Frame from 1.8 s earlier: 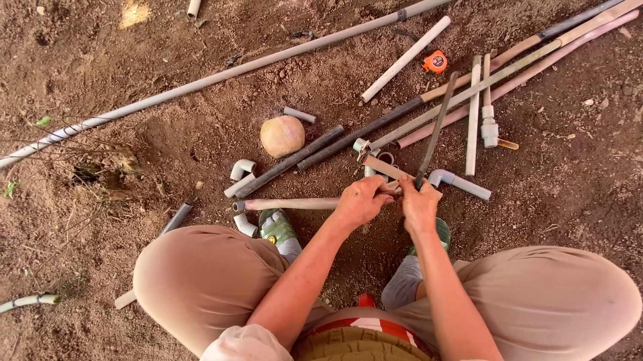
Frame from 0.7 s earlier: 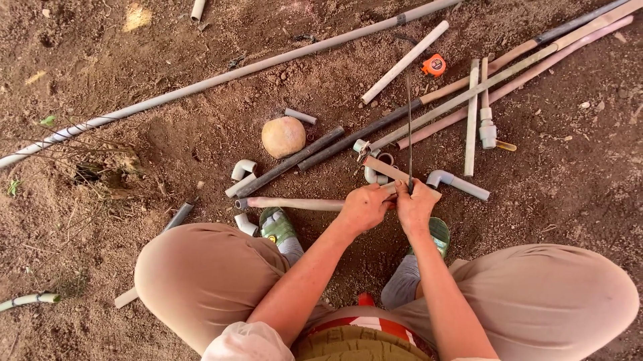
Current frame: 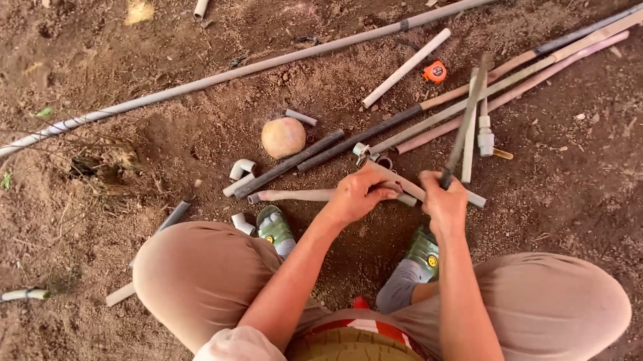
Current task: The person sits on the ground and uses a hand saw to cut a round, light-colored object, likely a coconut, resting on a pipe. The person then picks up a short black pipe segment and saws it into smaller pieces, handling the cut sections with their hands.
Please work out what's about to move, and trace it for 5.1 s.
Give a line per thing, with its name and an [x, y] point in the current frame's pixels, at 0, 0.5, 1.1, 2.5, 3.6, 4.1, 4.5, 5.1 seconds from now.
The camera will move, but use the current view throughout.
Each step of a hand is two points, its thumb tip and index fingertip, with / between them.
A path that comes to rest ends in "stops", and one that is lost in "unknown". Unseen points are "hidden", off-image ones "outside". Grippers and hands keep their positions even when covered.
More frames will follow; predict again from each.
hacksaw blade: [467, 120] [440, 127] [429, 132] [334, 175] [308, 144] [306, 153] [304, 151] [293, 143]
pinkish pipe with gray elbow end: [321, 196] [326, 193] [314, 197] [177, 166] [229, 165] [237, 183] stops
short tan pipe piece: [388, 187] [396, 192] [399, 185] [354, 194] stops
left hand: [386, 198]/[382, 186] [385, 196]/[385, 188] [387, 187]/[387, 182] [254, 141]/[253, 139] [292, 140]/[293, 139] [298, 158]/[301, 156] [294, 158]/[296, 157] [292, 159]/[294, 158]
right hand: [411, 177]/[414, 183] [410, 185]/[411, 184] [410, 183]/[415, 186] [354, 212]/[353, 198] [317, 167]/[318, 162] [320, 173]/[319, 171] [318, 171]/[317, 170] [308, 161]/[305, 162]

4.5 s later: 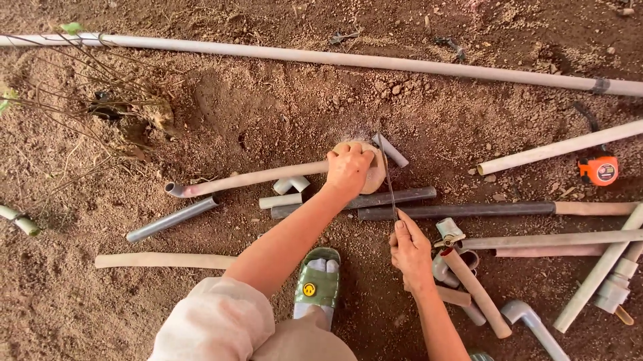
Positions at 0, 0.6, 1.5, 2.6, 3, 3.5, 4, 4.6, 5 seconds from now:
hacksaw blade: [388, 176] [373, 153] [377, 170] [378, 173] [375, 158] [381, 178] [369, 141] [373, 161] [379, 181]
right hand: [401, 223]/[397, 211] [389, 194]/[381, 186] [390, 219]/[383, 210] [390, 221]/[384, 211] [385, 204]/[377, 193] [395, 226]/[390, 214] [377, 186]/[376, 175] [381, 211]/[379, 200] [385, 233]/[382, 221]

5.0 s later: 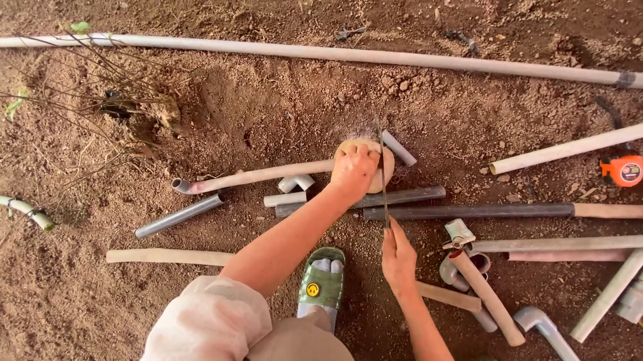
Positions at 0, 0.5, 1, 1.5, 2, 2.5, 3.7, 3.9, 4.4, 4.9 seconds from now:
hacksaw blade: [384, 180] [388, 163] [382, 174] [383, 166] [379, 144] [382, 163] [380, 148] [384, 165] [383, 159] [381, 142]
right hand: [389, 234]/[386, 222] [398, 206]/[394, 195] [392, 222]/[389, 211] [390, 222]/[392, 208] [385, 191]/[389, 175] [390, 215]/[392, 199] [385, 196]/[387, 181] [387, 222]/[389, 205] [384, 214]/[388, 198] [386, 192]/[388, 181]

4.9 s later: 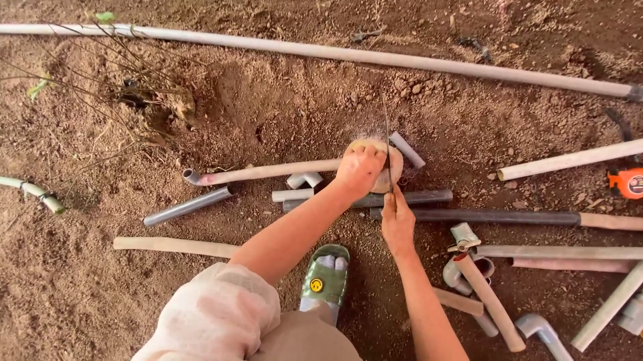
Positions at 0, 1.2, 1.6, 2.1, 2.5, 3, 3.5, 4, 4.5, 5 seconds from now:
hacksaw blade: [388, 146] [389, 164] [386, 150] [387, 150] [386, 152] [387, 149] [388, 150] [385, 148] [386, 153] [389, 159]
right hand: [390, 195]/[393, 185] [391, 214]/[390, 203] [389, 197]/[388, 187] [390, 199]/[389, 189] [384, 198]/[390, 187] [387, 195]/[393, 183] [396, 200]/[393, 189] [393, 196]/[390, 186] [394, 203]/[391, 193] [393, 208]/[394, 194]

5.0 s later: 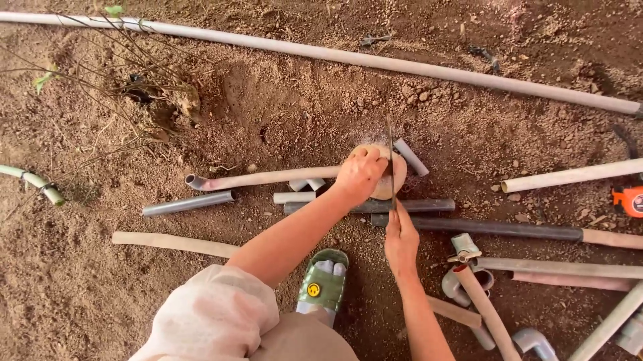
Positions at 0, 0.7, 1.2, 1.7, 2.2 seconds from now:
hacksaw blade: [392, 163] [390, 148] [392, 146] [397, 148] [398, 157]
right hand: [395, 213]/[395, 199] [390, 197]/[394, 183] [392, 194]/[397, 179] [402, 194]/[401, 184] [400, 207]/[399, 192]

